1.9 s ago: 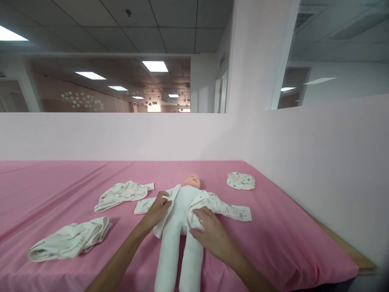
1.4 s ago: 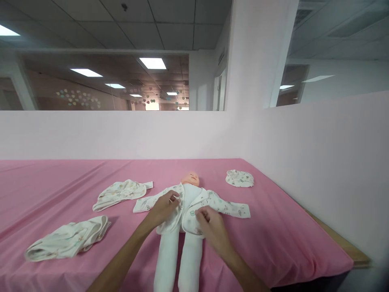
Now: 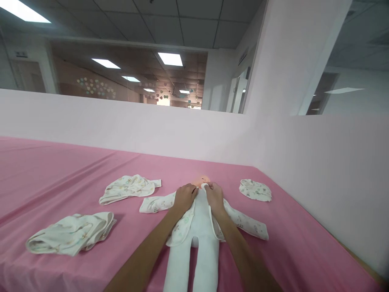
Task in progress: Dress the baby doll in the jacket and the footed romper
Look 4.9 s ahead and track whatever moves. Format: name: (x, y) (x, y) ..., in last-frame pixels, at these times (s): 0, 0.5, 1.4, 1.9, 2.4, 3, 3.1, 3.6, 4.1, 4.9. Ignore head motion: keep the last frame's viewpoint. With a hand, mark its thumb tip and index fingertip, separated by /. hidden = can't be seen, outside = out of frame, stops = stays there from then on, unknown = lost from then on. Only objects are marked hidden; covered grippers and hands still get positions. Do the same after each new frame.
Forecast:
white patterned baby jacket: (190, 213) (188, 217) (189, 214) (189, 215) (189, 216) (189, 215) (188, 215) (188, 214) (190, 215) (197, 206)
left hand: (196, 187)/(196, 193) (197, 188)/(195, 194) (194, 192)/(195, 197) (198, 189)/(196, 195) (197, 190)/(194, 196) (196, 193)/(194, 196) (196, 193)/(195, 196) (195, 190)/(193, 196) (196, 189)/(195, 194) (190, 202)/(189, 207)
right hand: (205, 185)/(203, 186) (202, 184)/(199, 185) (198, 193)/(193, 194) (204, 186)/(202, 187) (200, 187)/(196, 186) (196, 195)/(191, 192) (197, 196)/(191, 192) (197, 199)/(190, 198) (197, 197)/(194, 191) (210, 206)/(205, 206)

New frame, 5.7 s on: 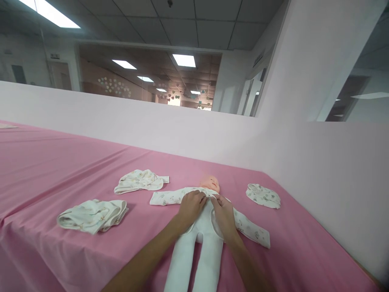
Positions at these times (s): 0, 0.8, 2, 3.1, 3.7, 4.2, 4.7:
white patterned baby jacket: (207, 203) (204, 203) (200, 209) (203, 204) (207, 204) stops
left hand: (205, 196)/(204, 202) (199, 201)/(204, 204) (202, 197)/(205, 202) (191, 213)/(194, 216) (198, 213)/(200, 219) (200, 215)/(200, 223) (198, 217)/(200, 225)
right hand: (212, 196)/(208, 195) (208, 199)/(205, 199) (206, 206)/(201, 197) (209, 211)/(211, 210) (223, 215)/(217, 218) (213, 217)/(207, 212) (208, 220)/(204, 214)

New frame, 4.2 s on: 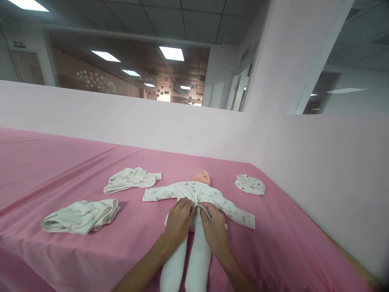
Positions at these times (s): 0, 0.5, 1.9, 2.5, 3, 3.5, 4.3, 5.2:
white patterned baby jacket: (197, 196) (197, 197) (196, 198) (196, 198) (196, 199) (197, 199) (199, 204) (204, 184)
left hand: (191, 205)/(192, 213) (190, 208)/(192, 215) (192, 205)/(191, 212) (192, 206)/(192, 211) (193, 205)/(193, 212) (192, 204)/(194, 209) (186, 191)/(185, 198) (194, 179)/(191, 180)
right hand: (204, 206)/(198, 203) (199, 209)/(195, 204) (199, 217)/(195, 201) (199, 217)/(195, 205) (199, 218)/(195, 205) (199, 217)/(194, 206) (219, 206)/(219, 214) (211, 185)/(210, 187)

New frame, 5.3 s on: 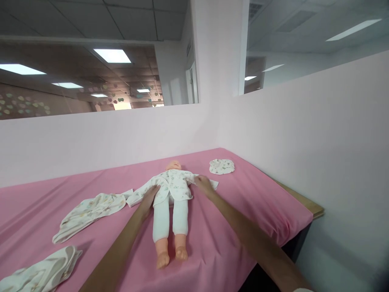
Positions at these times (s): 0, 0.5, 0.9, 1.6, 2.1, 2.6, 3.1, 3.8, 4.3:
white patterned footed romper: (222, 166) (222, 166) (218, 167) (214, 223) (210, 233) (196, 234) (215, 230) (216, 243) (222, 245)
left hand: (162, 184)/(162, 185) (157, 189)/(160, 191) (156, 189)/(157, 188) (198, 202)/(195, 188) (174, 192)/(176, 207) (161, 173)/(164, 177) (202, 228)/(187, 191) (212, 210)/(206, 222) (223, 228)/(225, 228)
right hand: (195, 178)/(194, 182) (220, 172)/(222, 171) (225, 164)/(222, 165) (225, 192)/(226, 199) (229, 195)/(227, 207) (223, 274)/(210, 244) (227, 212)/(221, 212) (225, 212)/(230, 218) (228, 222)/(235, 237)

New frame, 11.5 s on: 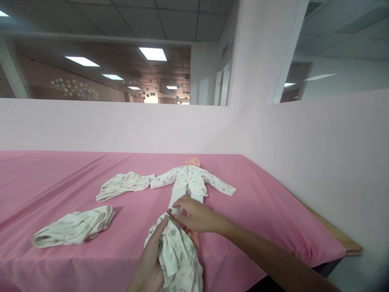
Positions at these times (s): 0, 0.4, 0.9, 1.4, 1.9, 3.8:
white patterned footed romper: (176, 256) (180, 258) (183, 239) (186, 235) (184, 240) (188, 234)
left hand: (173, 218)/(177, 213) (172, 215)/(174, 211) (176, 218)/(181, 215) (177, 229)/(171, 232) (180, 234)/(180, 227) (173, 230)/(170, 218)
right hand: (177, 214)/(173, 212) (182, 237)/(178, 231) (191, 201)/(193, 200) (188, 195)/(184, 191) unknown

